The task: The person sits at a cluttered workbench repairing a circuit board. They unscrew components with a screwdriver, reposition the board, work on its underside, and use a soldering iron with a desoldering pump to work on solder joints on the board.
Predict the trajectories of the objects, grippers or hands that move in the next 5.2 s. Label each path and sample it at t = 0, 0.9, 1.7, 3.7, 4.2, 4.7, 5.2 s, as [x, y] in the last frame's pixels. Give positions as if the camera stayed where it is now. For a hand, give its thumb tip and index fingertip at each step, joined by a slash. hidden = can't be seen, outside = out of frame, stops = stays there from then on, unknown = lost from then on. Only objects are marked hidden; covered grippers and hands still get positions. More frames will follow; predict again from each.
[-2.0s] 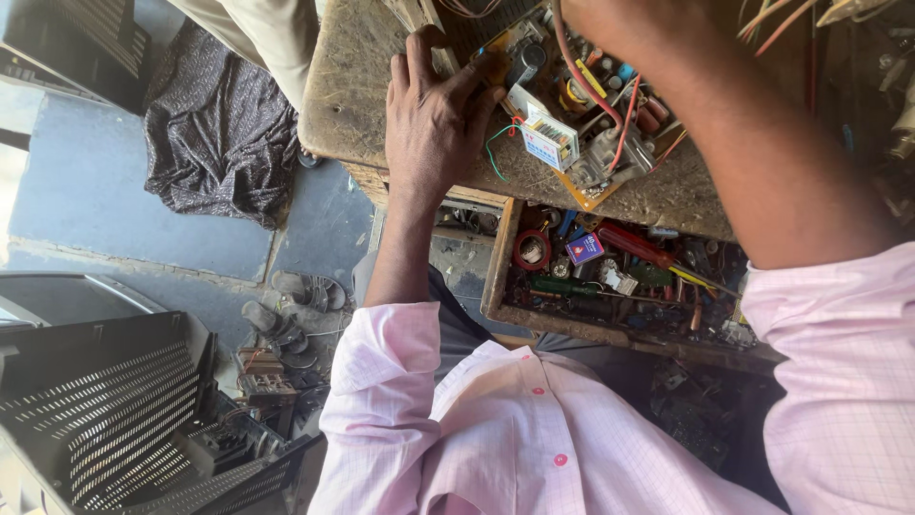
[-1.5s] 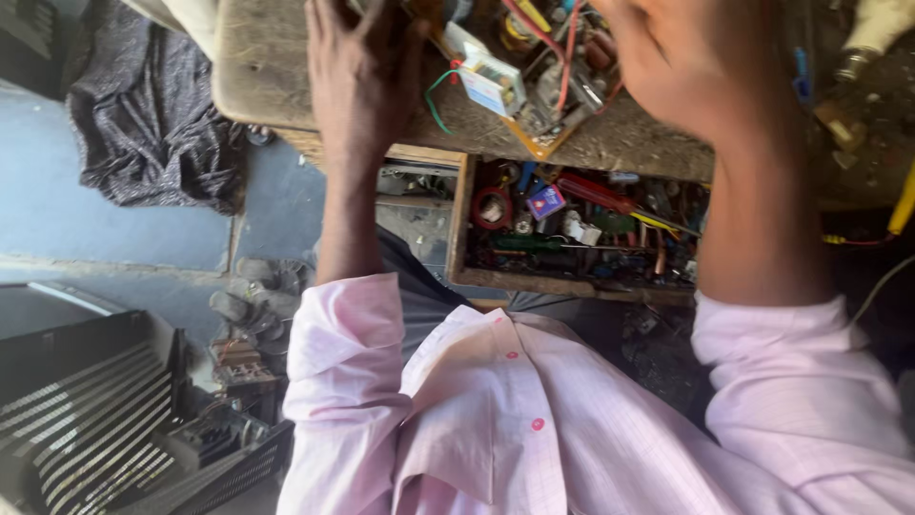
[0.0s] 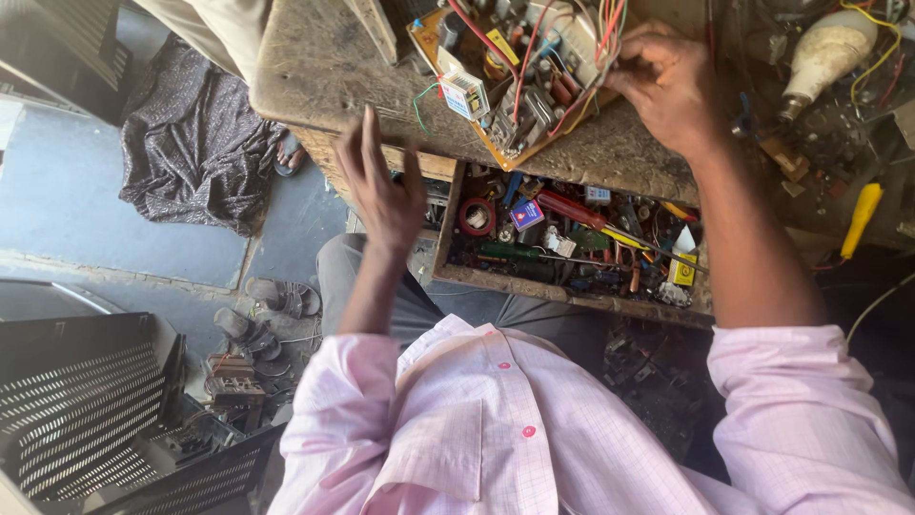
circuit board with components: [522, 72] [558, 91] [611, 94] [593, 97] [589, 85] [586, 92] [578, 109]
left hand: [412, 143]/[373, 110] [471, 145]/[459, 119] [519, 149]/[500, 138] [520, 69]/[506, 90] [387, 103]/[388, 99] [429, 130]/[398, 105] [462, 124]/[456, 104]
right hand: [603, 78]/[605, 67] [636, 53]/[641, 35] [675, 40]/[661, 52] [707, 10]/[717, 22] [698, 46]/[702, 25] [665, 58]/[669, 37] [683, 89]/[691, 71]

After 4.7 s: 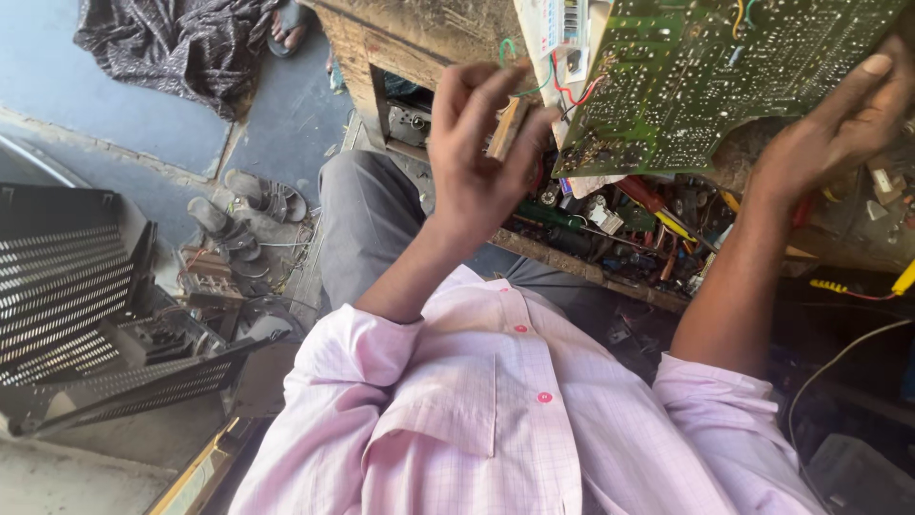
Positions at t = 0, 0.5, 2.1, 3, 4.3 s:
circuit board with components: [715, 74] [703, 99] [750, 68] stops
yellow-handled soldering iron: [906, 276] [906, 276] [872, 390] [739, 199] [700, 206]
left hand: [553, 112]/[523, 65] [600, 113]/[609, 86] [677, 101]/[669, 104] [645, 82]/[635, 79] [650, 74]/[645, 65]
right hand: [877, 74]/[889, 43] [896, 133]/[914, 108] outside [766, 231]/[780, 229] [707, 243]/[736, 234]

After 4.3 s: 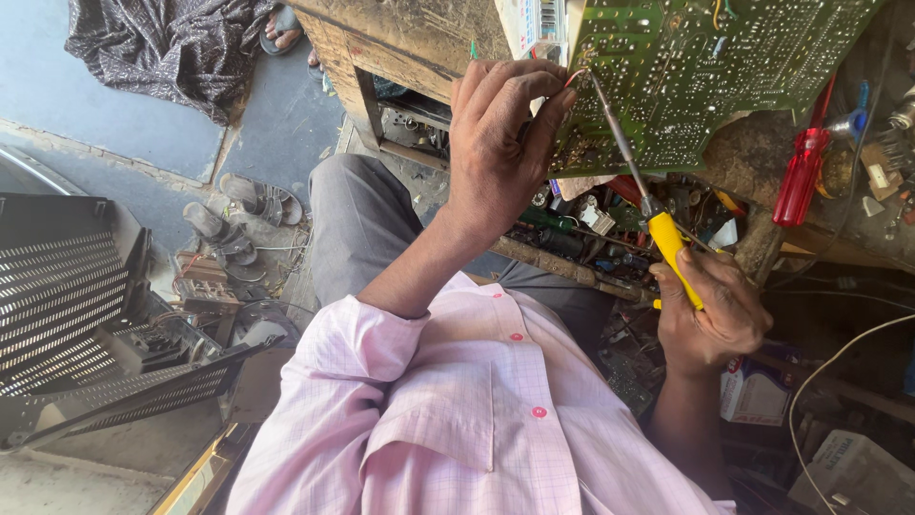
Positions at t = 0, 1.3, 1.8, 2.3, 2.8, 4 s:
yellow-handled soldering iron: [658, 222] [684, 238] [662, 229] [658, 230] [661, 234] outside
left hand: [569, 96]/[559, 88] [578, 131]/[551, 91] [565, 124]/[561, 100] [563, 123]/[561, 98] [567, 120]/[563, 102] [505, 146]/[513, 121]
right hand: [655, 264]/[682, 256] [693, 273]/[717, 263] [676, 265]/[699, 257] [669, 265]/[685, 263] [678, 273]/[697, 268] outside

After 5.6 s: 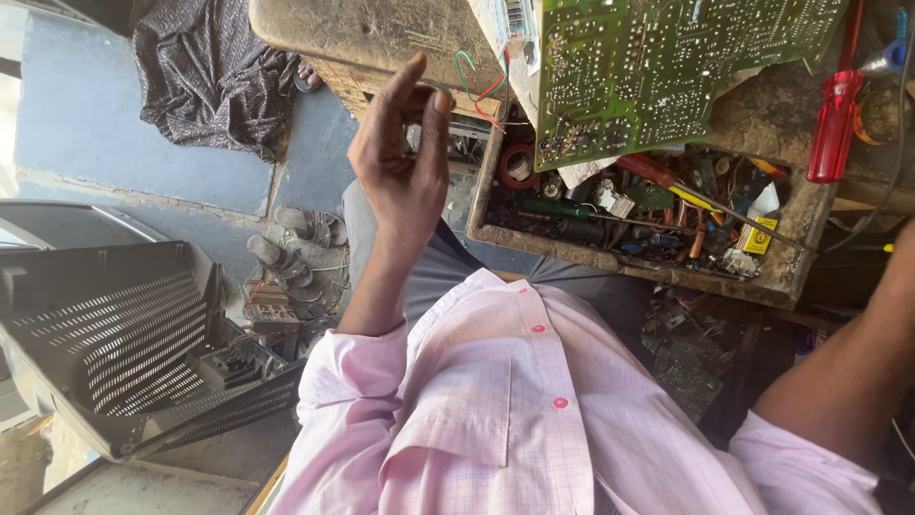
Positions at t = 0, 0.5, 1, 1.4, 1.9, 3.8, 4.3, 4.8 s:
circuit board with components: [665, 60] [668, 66] [670, 61] [668, 72] [704, 85] [611, 49] [620, 47] [628, 46]
left hand: [446, 100]/[424, 59] [537, 47]/[529, 0] [551, 42]/[553, 16] [543, 97]/[533, 89] [549, 186]/[553, 184] [562, 179]/[575, 164] [540, 151]/[550, 127] [510, 102]/[551, 71]

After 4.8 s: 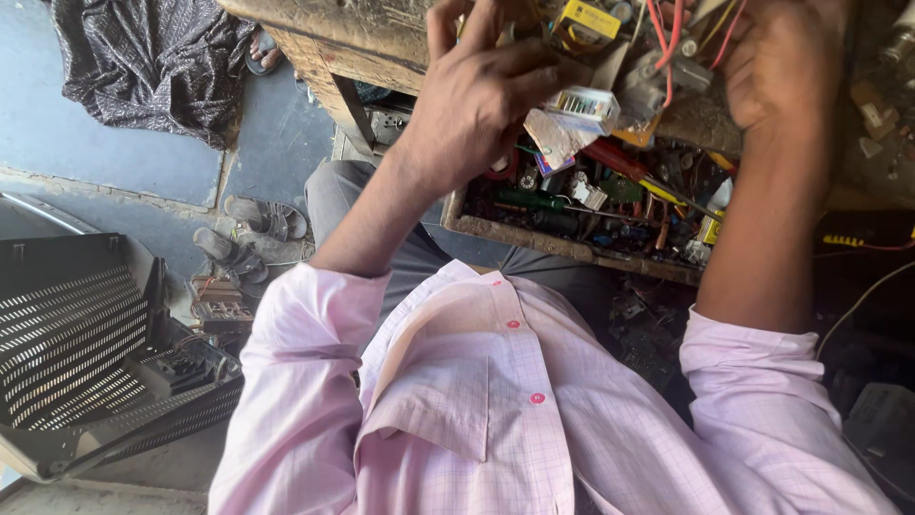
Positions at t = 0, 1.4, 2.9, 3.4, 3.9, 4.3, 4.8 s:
circuit board with components: [629, 46] [691, 111] hidden hidden hidden [706, 88] [701, 86]
long red-handled screwdriver: [646, 177] [646, 177] [646, 177] [646, 177] [634, 204] [856, 346] [764, 329]
left hand: [527, 96]/[575, 66] [661, 97]/[655, 103] unknown
right hand: outside [629, 245]/[637, 236] [778, 184]/[802, 191] [632, 231]/[637, 226] [615, 221]/[621, 192] outside [823, 424]/[801, 396]

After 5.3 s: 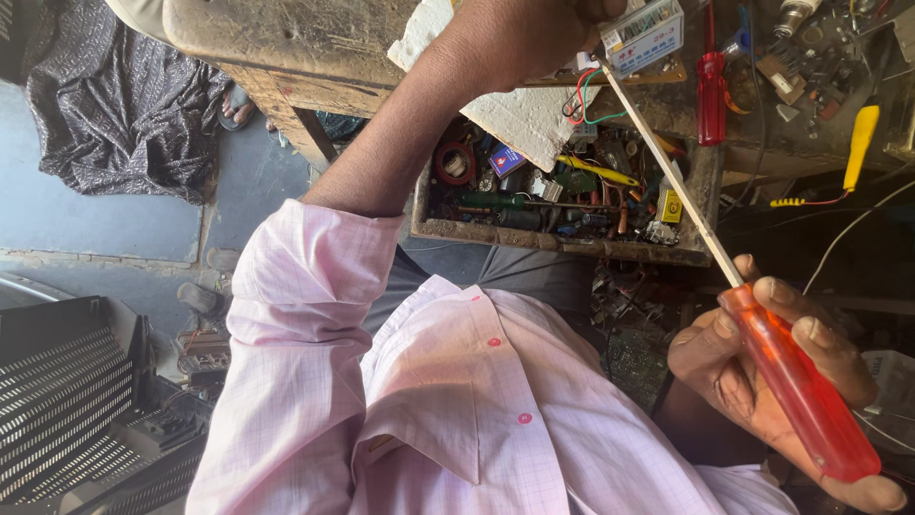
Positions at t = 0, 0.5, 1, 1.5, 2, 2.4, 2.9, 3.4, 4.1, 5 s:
circuit board with components: [629, 29] [631, 32] [629, 31] [624, 30] [621, 22] [615, 28] stops
long red-handled screwdriver: [726, 267] [717, 270] [703, 272] [682, 271] [649, 277] [668, 271] [625, 275] [610, 274] stops
left hand: [608, 31]/[598, 23] [604, 32]/[598, 21] [600, 35]/[595, 23] [595, 27]/[595, 24] [596, 25]/[594, 26] [592, 34]/[586, 29] [585, 38]/[578, 33] [588, 35]/[586, 31] stops
right hand: [821, 334]/[751, 303] [892, 361]/[723, 360] [731, 379]/[784, 346] [733, 461]/[765, 379] [632, 353]/[695, 362] [663, 352]/[727, 394] [617, 396]/[671, 373] [597, 380]/[644, 450] [582, 378]/[595, 470] [588, 386]/[608, 484]

